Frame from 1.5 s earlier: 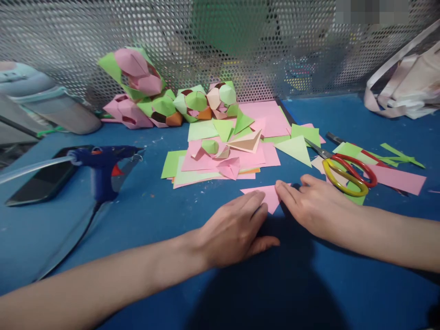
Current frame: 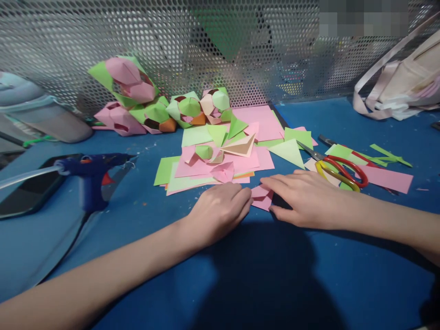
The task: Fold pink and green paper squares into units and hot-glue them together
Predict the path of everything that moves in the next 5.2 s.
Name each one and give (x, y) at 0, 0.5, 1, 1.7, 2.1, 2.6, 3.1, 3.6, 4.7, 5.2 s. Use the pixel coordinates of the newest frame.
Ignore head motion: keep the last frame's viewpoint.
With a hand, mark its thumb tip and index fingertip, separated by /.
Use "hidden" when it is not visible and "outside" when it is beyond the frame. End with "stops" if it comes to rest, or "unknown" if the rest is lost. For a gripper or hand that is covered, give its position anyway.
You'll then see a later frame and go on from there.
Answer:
pink paper square: (261, 197) (257, 189) (261, 198) (259, 207) (256, 208) (255, 209) (258, 211) (258, 211) (260, 208) (261, 205)
left hand: (250, 201)/(246, 200) (249, 193)/(245, 188) (241, 195)/(248, 185) (238, 198)/(250, 190) (234, 196)/(244, 197) (234, 198)/(243, 200) (241, 215)/(253, 213) (244, 214)/(251, 215) (242, 210)/(245, 209) (246, 203)/(247, 200)
right hand: (271, 205)/(263, 184) (271, 186)/(263, 152) (273, 189)/(259, 161) (271, 199)/(255, 191) (271, 204)/(261, 207) (269, 208)/(263, 208) (268, 210)/(263, 208) (269, 206)/(260, 205) (280, 200)/(289, 205) (274, 193)/(270, 193)

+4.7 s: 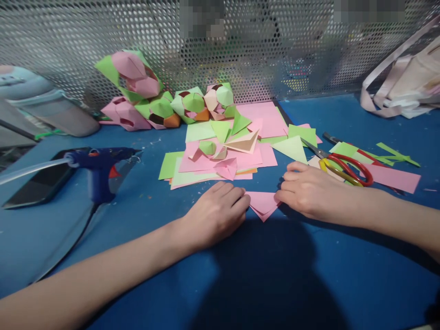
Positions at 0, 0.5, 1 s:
left hand: (244, 206)/(247, 205) (249, 199)/(250, 195) (249, 192)/(249, 192)
right hand: (282, 196)/(292, 202) (276, 189)/(273, 189) (276, 187)/(260, 173)

